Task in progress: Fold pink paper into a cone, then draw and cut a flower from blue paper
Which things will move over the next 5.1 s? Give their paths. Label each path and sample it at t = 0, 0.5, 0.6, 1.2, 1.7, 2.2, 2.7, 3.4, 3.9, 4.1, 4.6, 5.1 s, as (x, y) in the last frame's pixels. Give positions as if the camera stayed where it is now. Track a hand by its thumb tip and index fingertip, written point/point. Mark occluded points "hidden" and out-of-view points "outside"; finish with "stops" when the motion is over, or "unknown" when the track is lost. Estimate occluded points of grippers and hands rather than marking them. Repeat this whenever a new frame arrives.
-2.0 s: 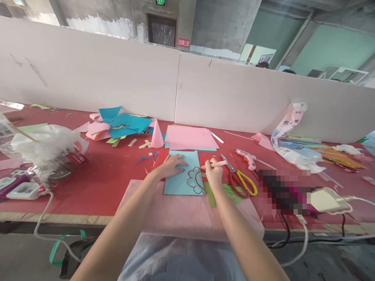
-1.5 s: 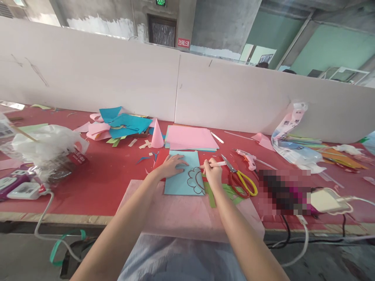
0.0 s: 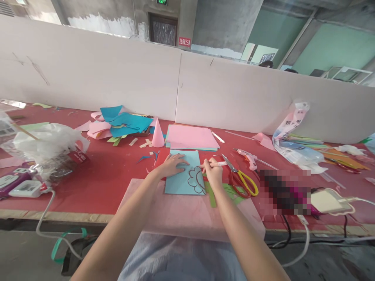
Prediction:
right hand: (206, 160)/(207, 168) (203, 160)/(205, 168) (203, 160)/(205, 168) (204, 160)/(205, 168) (202, 160)/(204, 168) (202, 161)/(204, 169) (203, 160)/(205, 168) (202, 161)/(205, 168) (202, 161)/(205, 168) (203, 160)/(205, 168) (208, 158)/(209, 165) (211, 157)/(210, 159)

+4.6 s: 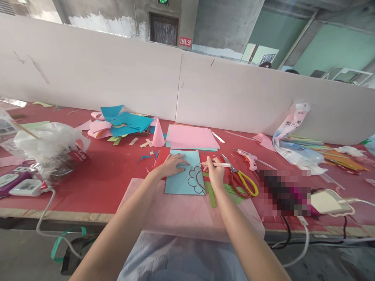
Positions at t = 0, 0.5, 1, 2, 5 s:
light blue paper with flower drawing: (185, 173) (185, 173) (184, 174) (196, 137) (184, 136)
pink and white marker pen: (217, 165) (213, 162) (213, 146) hidden (212, 147)
left hand: (183, 169)/(188, 165) (183, 162)/(188, 162) (177, 159)/(183, 158) (183, 151)/(186, 153) (179, 149)/(180, 151)
right hand: (208, 158)/(209, 165) (212, 157)/(210, 159) (210, 145)/(212, 145) (217, 141)/(217, 145) (237, 173)/(238, 173)

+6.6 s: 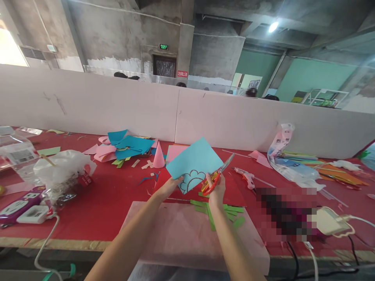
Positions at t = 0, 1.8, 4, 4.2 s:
light blue paper with flower drawing: (194, 165) (179, 147) (187, 149) (187, 149)
left hand: (185, 176)/(188, 176) (184, 164)/(183, 164) (187, 166)/(187, 165) (188, 165)/(188, 164)
right hand: (208, 175)/(215, 173) (205, 178)/(209, 181) unknown

